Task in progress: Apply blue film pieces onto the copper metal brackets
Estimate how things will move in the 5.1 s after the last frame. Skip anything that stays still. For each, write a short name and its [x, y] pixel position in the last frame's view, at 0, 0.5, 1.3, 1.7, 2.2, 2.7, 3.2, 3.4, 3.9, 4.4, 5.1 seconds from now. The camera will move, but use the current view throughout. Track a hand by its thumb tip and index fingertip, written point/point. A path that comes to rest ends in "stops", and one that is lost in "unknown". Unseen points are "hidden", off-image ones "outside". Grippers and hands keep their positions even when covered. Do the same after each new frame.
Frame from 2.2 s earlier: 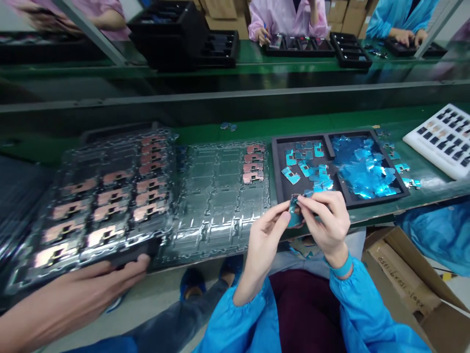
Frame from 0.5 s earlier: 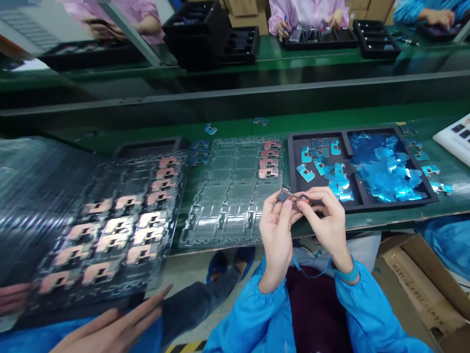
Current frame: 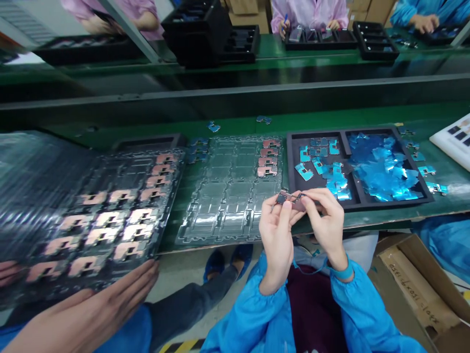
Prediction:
copper metal bracket: [292, 200] [262, 187] stops
copper metal bracket: [264, 120] [264, 120] [264, 120] [278, 115] [290, 113] [305, 195] [307, 207] [296, 207] [277, 204] [284, 213] [272, 201]
blue film piece: hidden hidden hidden hidden hidden hidden hidden hidden hidden [291, 224] [282, 215]
left hand: [292, 199]/[284, 197] [255, 185]/[257, 177] [268, 185]/[274, 180] [285, 120]/[285, 113] [288, 126]/[289, 128] [304, 209]/[301, 206] [305, 219]/[304, 215] [301, 218]/[301, 214] [292, 215]/[290, 206] [288, 218]/[294, 209] [273, 203]/[282, 199]
right hand: [305, 199]/[299, 199] [326, 201]/[312, 200] [322, 206]/[310, 206] [331, 214]/[318, 212] [331, 203]/[326, 195] [303, 203]/[305, 198] [313, 198]/[308, 210] [305, 203]/[303, 207] [301, 206]/[293, 194] [298, 213]/[288, 207] [295, 234]/[284, 233]

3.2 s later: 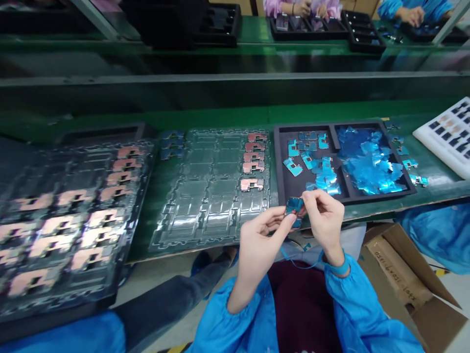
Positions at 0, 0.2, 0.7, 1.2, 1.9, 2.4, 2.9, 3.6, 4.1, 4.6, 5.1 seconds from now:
copper metal bracket: [295, 207] [283, 207] [261, 204] [269, 213] [257, 201] [253, 197] [264, 202] [251, 197] stops
copper metal bracket: [419, 180] [419, 180] [419, 180] [419, 180] [419, 180] [419, 180] [419, 180] [419, 180] [419, 180] [408, 183] [453, 188]
blue film piece: hidden hidden hidden [280, 224] [270, 214] [322, 165] hidden hidden hidden hidden hidden
left hand: [295, 216]/[293, 213] [290, 216]/[290, 211] [280, 213]/[278, 204] [277, 217]/[283, 206] [260, 202]/[270, 197] [254, 198]/[256, 190] [269, 206]/[263, 206] [242, 196]/[247, 191] [251, 206]/[255, 204] unknown
right hand: [303, 194]/[298, 207] [294, 200]/[292, 205] [290, 204]/[282, 192] [287, 211]/[276, 206] [284, 233]/[272, 233] [330, 178]/[324, 168] [281, 203]/[274, 199] [308, 204]/[298, 195] [375, 199]/[365, 191] [408, 183]/[423, 181] [422, 188]/[464, 176]

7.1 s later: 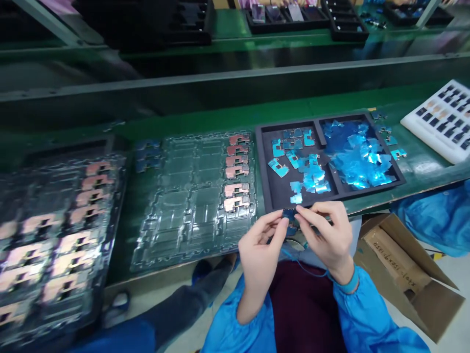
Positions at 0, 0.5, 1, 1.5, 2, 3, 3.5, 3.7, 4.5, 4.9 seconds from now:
copper metal bracket: [290, 217] [293, 225] [287, 222] [273, 209] [236, 215] [237, 214] [239, 217] [236, 219] stops
blue film piece: hidden [292, 232] [288, 233] [289, 235] [375, 159] [333, 163] hidden hidden hidden hidden
clump of blue film pieces: hidden hidden hidden hidden hidden hidden hidden [309, 179] [319, 185] [317, 179]
left hand: [286, 220]/[284, 215] [289, 229]/[288, 216] [282, 221]/[284, 212] [269, 204]/[272, 198] [232, 207]/[228, 206] [237, 211]/[239, 214] [237, 215]/[239, 215] [234, 215]/[236, 210] [311, 171]/[315, 155] [306, 166]/[312, 164]
right hand: [301, 215]/[293, 208] [303, 222]/[296, 219] [298, 236]/[290, 234] [300, 252]/[296, 257] [380, 168]/[375, 163] [343, 170]/[334, 163] [320, 159]/[311, 155] [318, 160]/[311, 154] [320, 168]/[322, 164] [321, 158]/[322, 159]

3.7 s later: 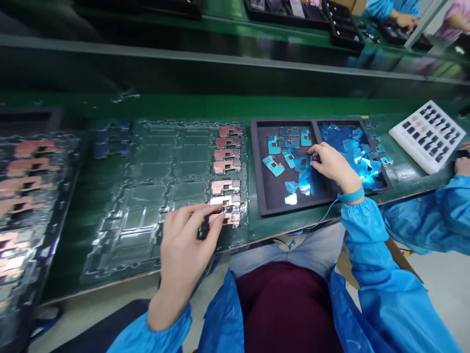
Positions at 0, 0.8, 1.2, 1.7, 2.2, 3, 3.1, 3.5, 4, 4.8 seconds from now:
copper metal bracket: [310, 160] [316, 165] [315, 163] [318, 161] [317, 164] [313, 166] [314, 165] [319, 162] [319, 164] [315, 175]
clump of blue film pieces: [303, 179] [313, 186] [312, 180] [312, 182] [310, 184] [306, 187] [306, 187] [307, 186] [308, 181] [303, 197]
left hand: [223, 215]/[226, 210] [309, 172]/[314, 157] [305, 166]/[310, 165] [306, 168]/[313, 167] [308, 167]/[313, 167] [305, 168]/[305, 164] [307, 170]/[303, 159] [311, 175]/[300, 165] [301, 166]/[302, 172] [317, 176]/[314, 177]
right hand: [314, 162]/[307, 155] [318, 170]/[319, 166] [320, 160]/[320, 161] [322, 158]/[321, 160] [323, 159]/[322, 163] [322, 161]/[316, 163] [323, 159]/[317, 162] [330, 156]/[323, 159] [330, 159]/[323, 161] [323, 168]/[319, 154]

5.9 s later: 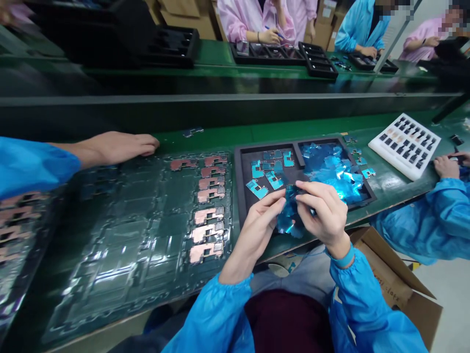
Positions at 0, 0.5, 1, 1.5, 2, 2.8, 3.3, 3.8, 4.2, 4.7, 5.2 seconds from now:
copper metal bracket: [292, 196] [293, 197] [292, 196] [289, 196] [290, 198] [283, 195] [278, 194] [274, 190] [272, 185] [260, 178] [256, 186]
clump of blue film pieces: [289, 221] [291, 221] [291, 222] [285, 221] [286, 221] [280, 220] [278, 222] [281, 219] [285, 210] [287, 193] [281, 201]
left hand: [289, 199]/[289, 192] [293, 203]/[290, 193] [289, 202]/[289, 194] [287, 203]/[285, 194] [289, 208]/[288, 196] [281, 204]/[283, 195] [278, 199]/[279, 192] [272, 191]/[277, 188] [271, 182]/[274, 180] [256, 174]/[261, 172] [254, 182]/[254, 180]
right hand: [301, 200]/[294, 202] [302, 207]/[292, 207] [299, 214]/[293, 213] [299, 218]/[289, 219] [300, 221]/[290, 222] [298, 230]/[286, 227] [300, 235]/[288, 234] [301, 230]/[291, 232] [302, 224]/[292, 226] [313, 195]/[308, 191] [274, 201]/[278, 176]

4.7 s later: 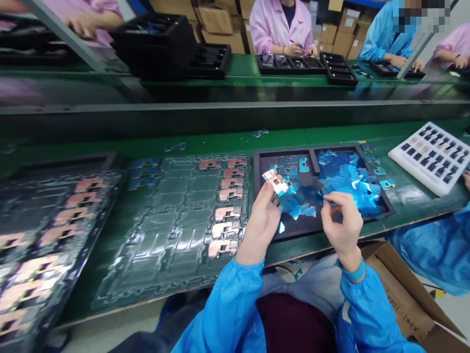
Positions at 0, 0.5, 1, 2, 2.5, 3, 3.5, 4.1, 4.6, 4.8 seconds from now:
copper metal bracket: [276, 182] [272, 191] [265, 197] [269, 230] [272, 224] [234, 242] [189, 176] [198, 175] [215, 166] [222, 162]
left hand: [273, 178]/[277, 177] [272, 186]/[271, 184] [267, 192]/[266, 191] [280, 212]/[278, 214] [288, 222]/[285, 206] [257, 233]/[256, 223] [199, 172]/[204, 174] [201, 176]/[209, 175] [271, 141]/[271, 138] [301, 129]/[297, 127]
right hand: [327, 203]/[322, 199] [288, 206]/[293, 181] [303, 196]/[305, 183] [298, 205]/[287, 220] [288, 204]/[294, 217] [278, 224]/[277, 223] [299, 224]/[297, 211] [306, 219]/[302, 212] [315, 221]/[307, 216] [321, 227]/[311, 223]

